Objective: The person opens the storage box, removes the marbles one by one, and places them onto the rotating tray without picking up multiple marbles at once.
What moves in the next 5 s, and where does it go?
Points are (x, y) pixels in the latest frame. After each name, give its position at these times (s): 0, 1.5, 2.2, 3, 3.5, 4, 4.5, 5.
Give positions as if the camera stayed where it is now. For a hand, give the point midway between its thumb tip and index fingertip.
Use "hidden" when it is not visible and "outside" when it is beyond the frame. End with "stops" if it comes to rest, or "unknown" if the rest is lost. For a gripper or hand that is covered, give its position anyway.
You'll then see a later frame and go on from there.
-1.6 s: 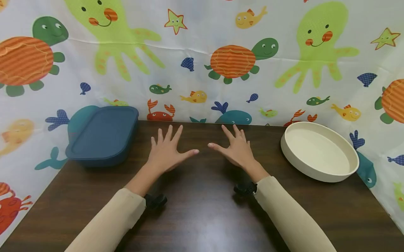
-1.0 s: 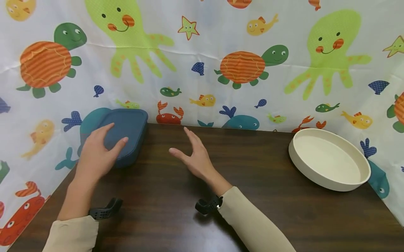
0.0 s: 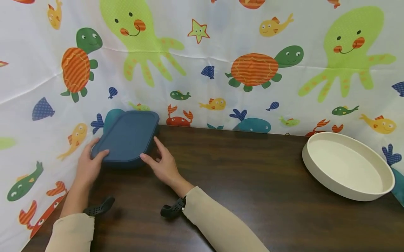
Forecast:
blue storage box: (127, 144) (170, 149) (200, 151) (239, 153) (242, 151) stops
blue box lid: (126, 136) (169, 142) (199, 145) (239, 148) (242, 147) (242, 147) (243, 146) (242, 139)
left hand: (93, 141) (137, 144) (170, 149) (210, 151) (214, 150) (228, 164) (227, 164) (222, 158)
right hand: (138, 144) (176, 149) (207, 152) (247, 154) (250, 154) (252, 153) (254, 150) (251, 152)

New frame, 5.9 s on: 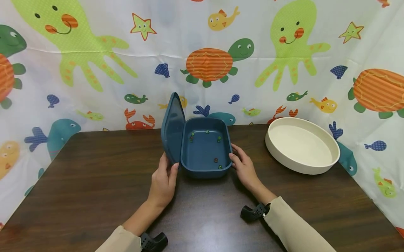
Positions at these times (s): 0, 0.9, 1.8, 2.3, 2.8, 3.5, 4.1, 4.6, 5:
blue box lid: (174, 130) (175, 143) (160, 149) (159, 154) (160, 157) (160, 158) (157, 160) stops
left hand: (162, 155) (162, 163) (131, 149) (130, 162) (130, 167) (130, 167) (159, 148) (173, 150) (174, 151)

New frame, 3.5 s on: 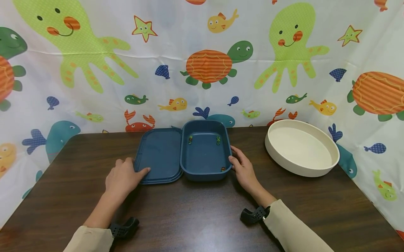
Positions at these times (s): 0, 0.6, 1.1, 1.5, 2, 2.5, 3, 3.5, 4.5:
left hand: (130, 163) (158, 145) (172, 147) (173, 149) (172, 149) (172, 148) (173, 148) (173, 149) (169, 150)
right hand: (216, 150) (216, 150) (217, 150) (217, 150) (216, 149) (238, 136) (290, 127) (316, 140) (321, 153)

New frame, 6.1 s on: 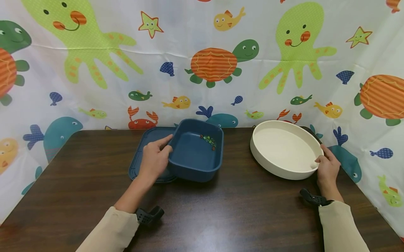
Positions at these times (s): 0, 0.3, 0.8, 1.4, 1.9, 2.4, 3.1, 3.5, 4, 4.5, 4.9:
round cream rotating tray: (288, 149) (287, 149) (277, 152) (264, 154) stops
amber glass marble: (213, 148) (213, 148) (213, 148) (213, 148) (213, 148) (213, 148) (213, 148) (215, 153) (218, 143) (220, 135) (235, 133)
left hand: (160, 139) (158, 140) (156, 141) (155, 140) (158, 142) (182, 139) (194, 151) (197, 153) (197, 149) (204, 136) (221, 135)

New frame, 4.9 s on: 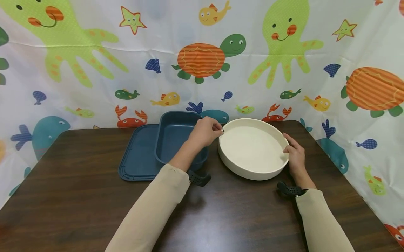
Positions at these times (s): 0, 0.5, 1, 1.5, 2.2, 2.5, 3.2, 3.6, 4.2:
amber glass marble: (223, 131) (251, 139) (253, 146) (252, 148) (250, 152) stops
greenish glass marble: hidden (200, 151) (200, 151) (200, 151) hidden hidden hidden (206, 140) (238, 141)
left hand: (211, 132) (237, 139) (239, 145) (238, 146) (190, 150) (184, 159) (189, 153) (195, 141) (225, 143)

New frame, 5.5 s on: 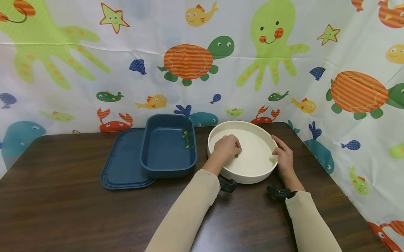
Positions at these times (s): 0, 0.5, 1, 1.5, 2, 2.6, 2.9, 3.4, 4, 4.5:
left hand: (226, 151) (226, 143) (210, 136) (178, 135) (175, 144) (175, 144) (171, 140) (177, 140) stops

